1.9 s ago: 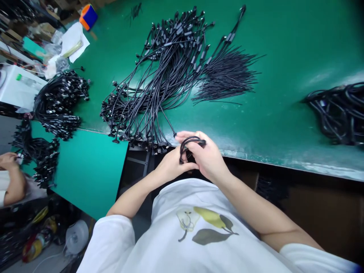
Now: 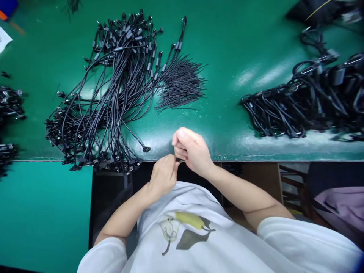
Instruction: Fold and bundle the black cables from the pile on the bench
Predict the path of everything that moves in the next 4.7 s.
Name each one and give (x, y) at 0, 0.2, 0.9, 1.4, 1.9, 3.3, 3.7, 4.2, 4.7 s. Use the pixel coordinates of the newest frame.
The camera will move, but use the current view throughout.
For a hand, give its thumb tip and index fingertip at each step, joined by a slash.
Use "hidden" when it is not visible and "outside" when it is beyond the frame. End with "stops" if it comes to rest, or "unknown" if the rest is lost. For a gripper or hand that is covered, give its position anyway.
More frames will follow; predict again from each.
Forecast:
black cable: (179, 158) (162, 144) (171, 143) (166, 153) (164, 152) (154, 151) (200, 125) hidden hidden
black twist tie: (188, 108) (187, 108) (170, 151) hidden hidden hidden hidden hidden hidden
left hand: (178, 160)/(178, 166) (166, 150)/(169, 157) (169, 152)/(172, 144) (169, 160)/(172, 158) (164, 157)/(168, 166) (160, 157)/(167, 144) (130, 150)/(130, 135) (98, 142)/(92, 129) (85, 143)/(90, 140)
right hand: (181, 127)/(176, 140) (191, 112)/(194, 110) (174, 157)/(171, 159) (169, 168)/(161, 162) (166, 164)/(173, 164) (163, 160)/(165, 153) (212, 136)/(209, 128) (355, 84)/outside (188, 109)/(186, 106)

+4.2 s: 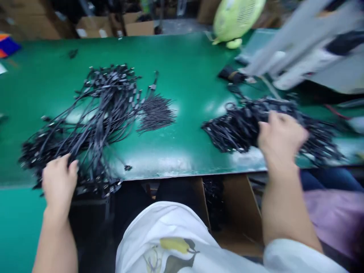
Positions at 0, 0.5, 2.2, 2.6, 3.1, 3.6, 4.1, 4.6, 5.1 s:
black cable: hidden hidden (103, 180) (112, 172) (107, 145) (125, 170) (132, 165) (137, 172) (143, 172)
left hand: (81, 161)/(76, 148) (67, 162)/(73, 159) (99, 197)/(113, 182) (80, 185)/(91, 191) (69, 174)/(75, 161) (124, 179)/(133, 176) (129, 174)/(133, 186) (150, 189)/(144, 178) (155, 186)/(152, 191)
right hand: (257, 118)/(268, 116) (160, 132)/(160, 129) unknown

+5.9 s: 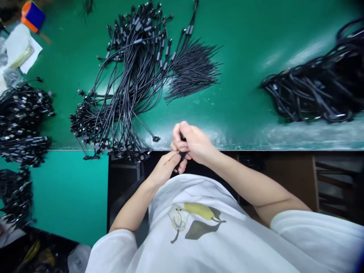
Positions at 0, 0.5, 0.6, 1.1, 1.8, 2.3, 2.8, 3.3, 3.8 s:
black cable: (182, 152) (169, 132) (173, 131) (175, 125) (172, 146) (173, 134) (169, 144) (175, 138) (172, 136)
black twist tie: hidden hidden (209, 79) (171, 131) hidden hidden (172, 144) (175, 139) hidden
left hand: (181, 152)/(186, 158) (175, 138)/(175, 146) (174, 135)/(177, 142) (175, 132)/(181, 127) (173, 148)/(175, 152) (171, 148)/(179, 142) (168, 147)/(178, 151) (169, 151)/(175, 155) (177, 149)/(178, 135)
right hand: (181, 119)/(177, 139) (210, 80)/(213, 81) (214, 78)/(215, 78) (183, 138)/(178, 139) (176, 153)/(174, 150) (173, 143)/(178, 146) (169, 134)/(178, 140) (177, 137)/(181, 142) (174, 145)/(177, 150)

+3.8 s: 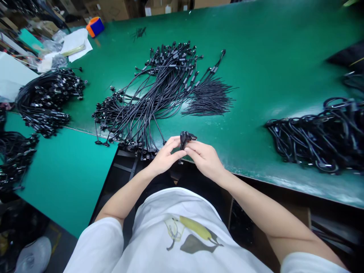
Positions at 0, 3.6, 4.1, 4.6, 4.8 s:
black cable: hidden (137, 146) (159, 135) (161, 126) (164, 142)
left hand: (188, 152)/(190, 143) (115, 141)/(128, 138) (131, 144)/(141, 150) (130, 129)/(139, 125) (151, 133)/(160, 134)
right hand: (185, 149)/(185, 155) (160, 145)/(166, 145) (228, 120)/(225, 114) (212, 154)/(201, 154) (183, 173)/(189, 177)

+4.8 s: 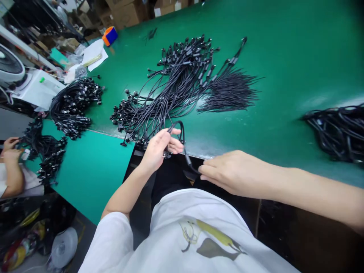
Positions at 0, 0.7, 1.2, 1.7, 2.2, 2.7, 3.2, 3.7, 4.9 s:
black cable: (182, 140) (193, 142) (202, 152) (199, 158) (205, 161) (212, 149) (209, 138) (205, 136) (203, 155)
black twist tie: hidden hidden hidden hidden hidden hidden hidden (260, 115) (198, 162)
left hand: (170, 131)/(178, 132) (189, 144)/(187, 157) (202, 164)/(202, 161) (199, 158)/(201, 172) (204, 155)/(212, 171) (212, 157)/(212, 159) (214, 142)/(210, 152) (208, 136)/(207, 148) (210, 165)/(202, 167)
right hand: (204, 172)/(211, 177) (205, 128)/(202, 142) (218, 129)/(200, 135) (210, 127)/(192, 140) (216, 123)/(204, 142) (223, 124)/(212, 141) (238, 107)/(227, 119) (257, 114)/(256, 111) (206, 169)/(204, 165)

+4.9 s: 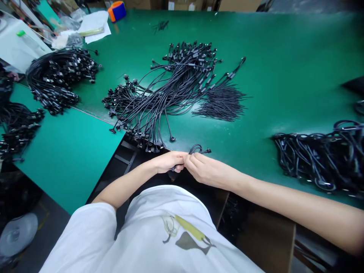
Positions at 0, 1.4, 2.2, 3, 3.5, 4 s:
black cable: (191, 153) (192, 152) (187, 138) (209, 143) hidden hidden
left hand: (195, 163)/(188, 164) (196, 162)/(196, 168) (197, 144)/(190, 137) (203, 144)/(201, 144) (163, 123)/(166, 123) (132, 115)/(133, 115)
right hand: (191, 166)/(189, 163) (192, 152)/(196, 161) (194, 147)/(192, 135) (228, 152)/(218, 141) unknown

